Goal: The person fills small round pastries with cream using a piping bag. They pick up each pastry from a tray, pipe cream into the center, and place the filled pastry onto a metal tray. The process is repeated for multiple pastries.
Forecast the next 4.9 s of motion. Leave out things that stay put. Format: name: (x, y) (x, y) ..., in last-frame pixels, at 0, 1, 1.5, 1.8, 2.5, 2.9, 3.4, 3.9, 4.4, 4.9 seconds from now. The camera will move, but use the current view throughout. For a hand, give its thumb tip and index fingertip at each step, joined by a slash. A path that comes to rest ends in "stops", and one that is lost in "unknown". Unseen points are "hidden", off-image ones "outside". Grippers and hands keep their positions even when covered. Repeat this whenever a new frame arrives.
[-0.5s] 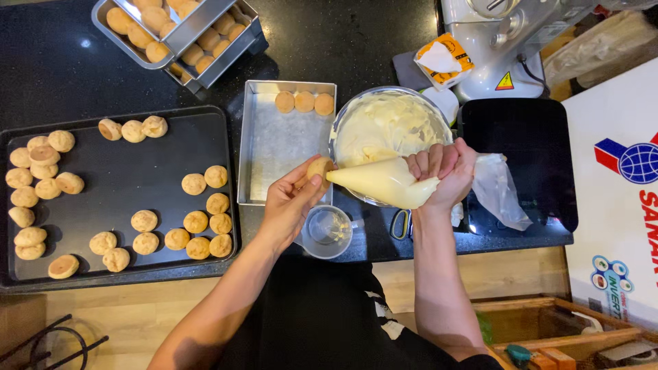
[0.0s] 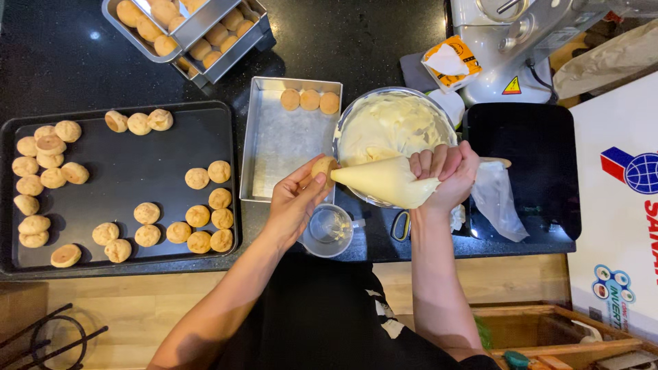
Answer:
cream-filled piping bag: (403, 180) (415, 180) (418, 175) (432, 175) (442, 170) (441, 159) (384, 138) (400, 144) (430, 136) (412, 143)
small round pastry: (324, 170) (341, 166) (329, 154) (299, 120) (276, 84) (271, 102) stops
left hand: (322, 177)/(326, 156) (337, 176)/(339, 156) (319, 158)/(322, 151) (302, 128)/(291, 117) (276, 104)/(272, 85) (247, 137)/(241, 123) (391, 140)/(389, 98) (408, 104)/(427, 118) (421, 144)/(421, 99) (403, 168)/(411, 132)
right hand: (468, 142)/(451, 180) (477, 150)/(462, 176) (473, 157)/(465, 175) (483, 158)/(474, 175) (492, 151)/(486, 170) (505, 120)/(483, 152) (375, 138)/(372, 119) (401, 132)/(399, 112) (434, 131)/(419, 127) (444, 119)/(421, 109)

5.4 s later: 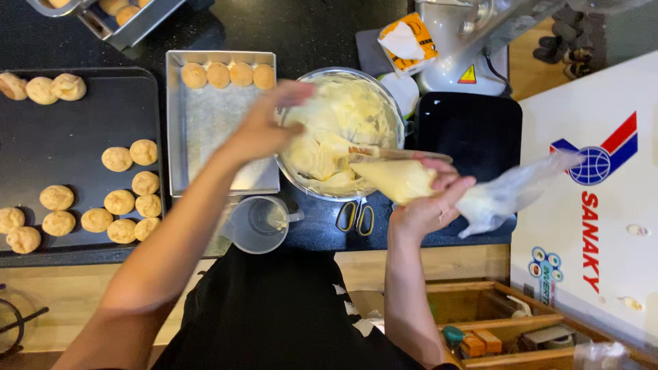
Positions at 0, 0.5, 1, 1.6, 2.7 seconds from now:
cream-filled piping bag: (413, 183) (384, 211) (375, 159) (255, 129) (219, 183)
small round pastry: (57, 197) (57, 197) (57, 197) (51, 202) (135, 178)
left hand: (303, 131)/(313, 94) (105, 141)/(91, 126) (57, 223)/(49, 217) (47, 201)/(30, 192) (103, 197)/(121, 160)
right hand: (470, 181)/(435, 186) (439, 231)/(405, 219) (416, 161)/(401, 139) (286, 112)/(280, 118) (288, 158)/(251, 188)

